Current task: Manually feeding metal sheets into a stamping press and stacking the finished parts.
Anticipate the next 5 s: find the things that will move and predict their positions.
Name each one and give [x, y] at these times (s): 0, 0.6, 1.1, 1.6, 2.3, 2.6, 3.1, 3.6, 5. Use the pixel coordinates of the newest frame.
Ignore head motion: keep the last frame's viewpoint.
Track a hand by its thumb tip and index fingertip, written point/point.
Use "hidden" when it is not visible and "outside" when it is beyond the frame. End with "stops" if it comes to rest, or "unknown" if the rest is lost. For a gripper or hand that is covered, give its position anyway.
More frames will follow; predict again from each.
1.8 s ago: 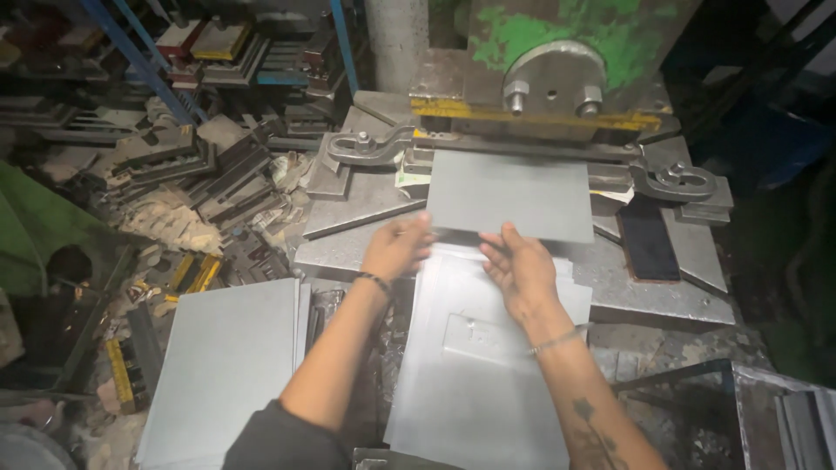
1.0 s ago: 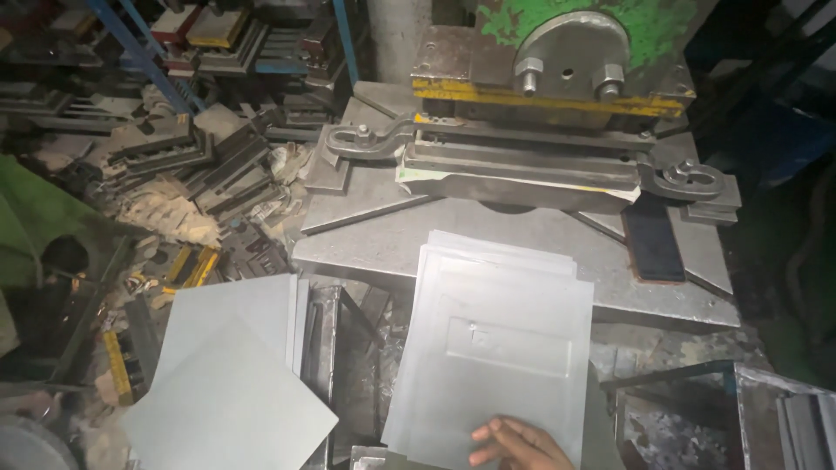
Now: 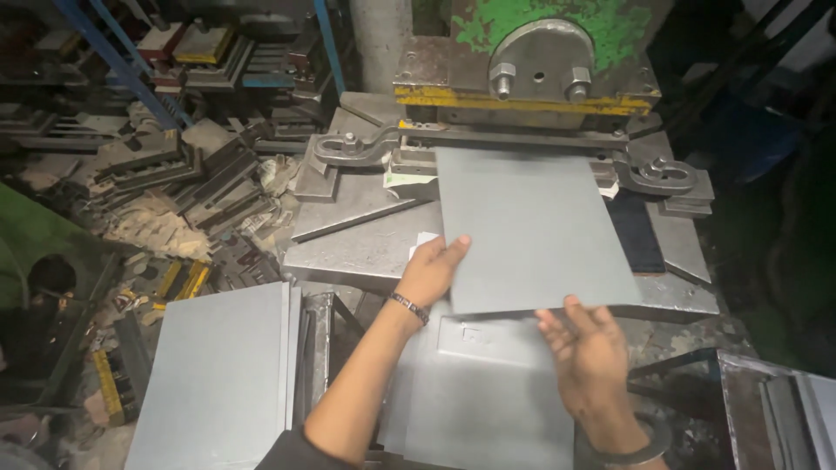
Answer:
grey metal sheet: [529, 230] [506, 186] [496, 185] [495, 185] [498, 187] [468, 436] stops
grey metal sheet: [213, 376] [213, 376] [213, 376] [213, 376] [213, 376] [213, 376] [199, 388] [194, 392] [499, 181]
left hand: [465, 238]/[473, 250] [426, 211]/[432, 211] [417, 213]/[424, 210] [417, 211]/[424, 209] [418, 213]/[424, 212] [292, 203]/[291, 214] unknown
right hand: [566, 296]/[568, 297] [525, 222]/[524, 221] [514, 219]/[513, 221] [512, 219]/[513, 221] [511, 214]/[505, 216] [499, 294]/[483, 294] [508, 308]/[484, 310] [503, 395]/[483, 416] [521, 215]/[518, 216]

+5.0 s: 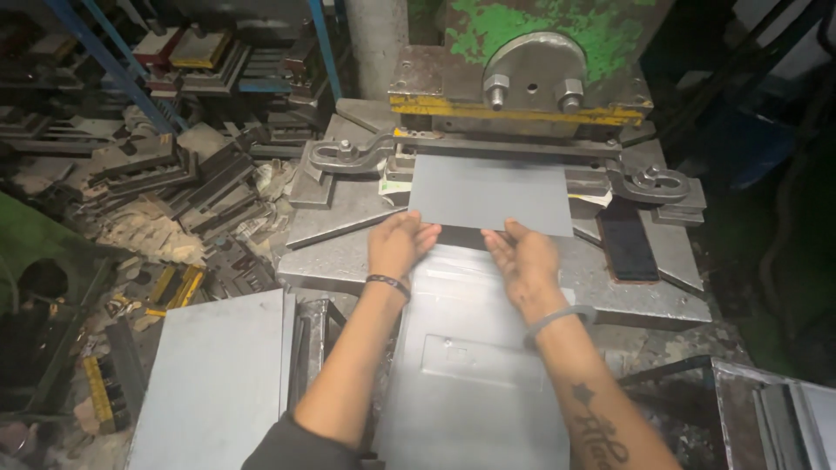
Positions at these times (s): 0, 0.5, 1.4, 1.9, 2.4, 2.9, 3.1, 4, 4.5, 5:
grey metal sheet: [491, 193] [486, 187] [565, 295] [498, 319] [507, 293] [502, 291] [499, 292] [507, 283] [527, 262] [534, 262]
left hand: [417, 216]/[426, 215] [413, 211]/[420, 214] [438, 283]/[454, 267] [422, 252]/[432, 254] [449, 308]/[425, 252] [463, 313]/[420, 253] [461, 312]/[417, 256] [454, 295]/[420, 253] [446, 304]/[427, 261] [455, 315]/[422, 255]
right hand: [515, 222]/[511, 222] [510, 218]/[506, 220] [708, 348]/[644, 334] [574, 334]/[559, 312] [574, 324]/[561, 302] [565, 325]/[555, 301] [563, 326]/[553, 304] [564, 331]/[556, 311] [578, 338]/[567, 321] [579, 346]/[571, 333]

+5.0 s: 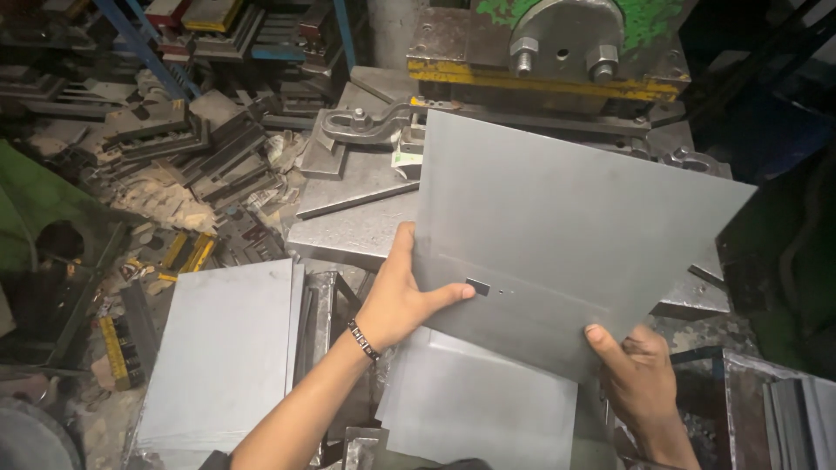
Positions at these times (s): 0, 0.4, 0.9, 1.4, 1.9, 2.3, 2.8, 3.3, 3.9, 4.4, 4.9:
grey metal sheet: [555, 242] [560, 292] [488, 355] [479, 342] [482, 338] [494, 350] stops
grey metal sheet: [219, 350] [219, 350] [219, 350] [219, 350] [219, 350] [219, 350] [219, 350] [207, 383] [491, 244] [537, 168] [514, 164]
stack of stamped metal sheets: [478, 402] [478, 402] [478, 402] [478, 340] [478, 334] [490, 339] [488, 346] stops
left hand: [470, 291]/[439, 229] [443, 274]/[426, 222] [409, 309]/[394, 284] [434, 304]/[429, 303] [438, 292]/[427, 292] [440, 240]/[428, 268] [204, 260]/[197, 267] [111, 420]/[115, 412] [398, 291]/[406, 292] [451, 198]/[461, 200] [425, 198]/[432, 195]
right hand: [593, 331]/[585, 317] [596, 339]/[595, 332] [588, 325]/[589, 321] [536, 285]/[540, 305] [546, 280]/[550, 298] [547, 279]/[562, 288] [646, 316]/[657, 306] [637, 318]/[636, 305] [519, 356]/[514, 337] [566, 205]/[558, 206] [537, 199]/[534, 201]

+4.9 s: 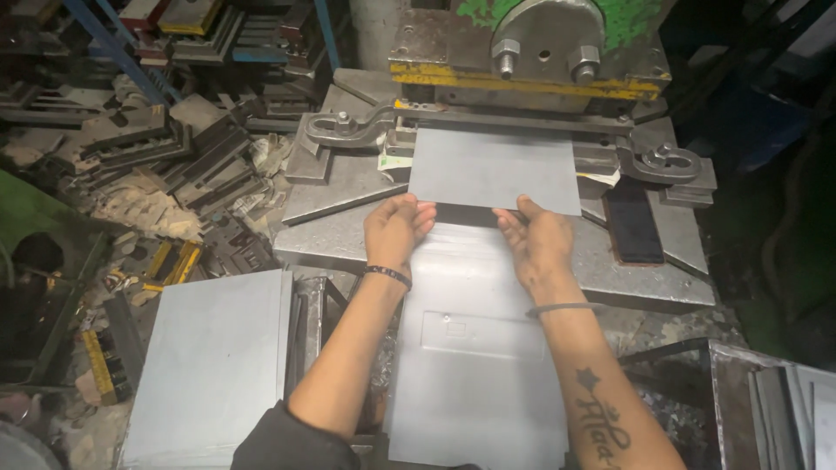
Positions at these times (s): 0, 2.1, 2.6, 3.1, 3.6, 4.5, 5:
grey metal sheet: [496, 168] [473, 372] [473, 372] [473, 372] [473, 372] [473, 372] hidden
grey metal sheet: [209, 366] hidden [505, 264] [520, 170] [498, 166] [495, 224] [471, 374]
right hand: [525, 199]/[521, 201] [489, 408]/[471, 421] [518, 366]/[513, 358] [532, 206]/[526, 208] [511, 202]/[505, 206] [521, 307]/[502, 304] [504, 428]/[494, 456]

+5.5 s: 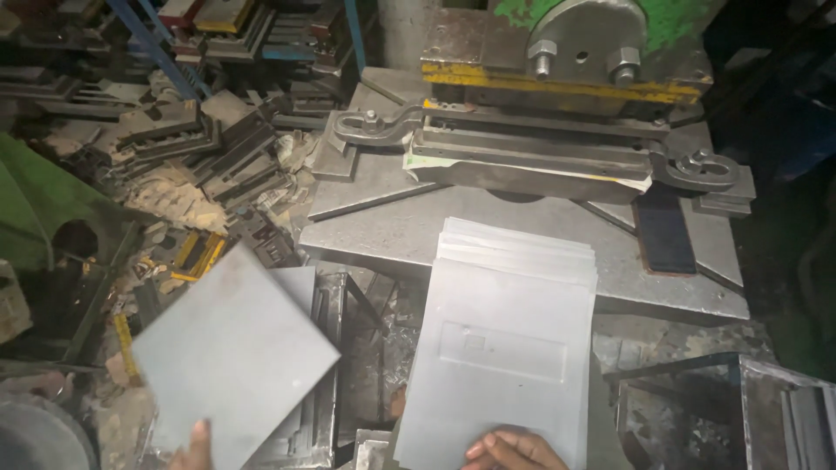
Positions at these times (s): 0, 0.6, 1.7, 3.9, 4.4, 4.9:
grey metal sheet: [235, 359] [536, 225] [546, 167] [492, 378] stops
grey metal sheet: [295, 287] [295, 287] [295, 287] hidden [523, 230] [536, 166]
left hand: [213, 464]/[210, 442] [455, 244]/[468, 257] [458, 194]/[465, 198] unknown
right hand: [488, 436]/[476, 455] [557, 313]/[550, 313] [559, 194]/[551, 199] [513, 423]/[500, 440] [530, 344]/[526, 326] [553, 204]/[547, 205]

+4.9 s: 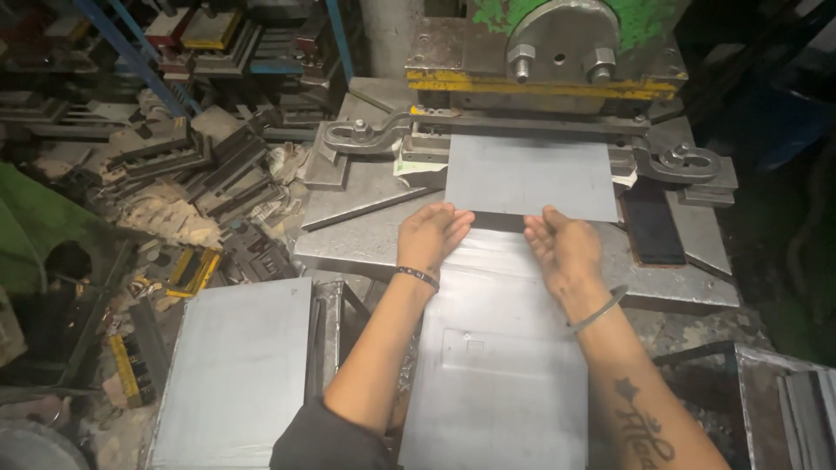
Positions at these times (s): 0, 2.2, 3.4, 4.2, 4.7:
grey metal sheet: [529, 175] [492, 378] stops
grey metal sheet: [238, 368] [238, 368] [459, 251] [531, 175] [517, 174]
left hand: [449, 209]/[456, 208] outside [365, 323]/[359, 282] [450, 212]/[454, 210] [438, 210]/[444, 208]
right hand: [550, 211]/[545, 212] [536, 410]/[526, 430] [492, 419]/[493, 369] [552, 210]/[547, 213] [541, 210]/[537, 214]

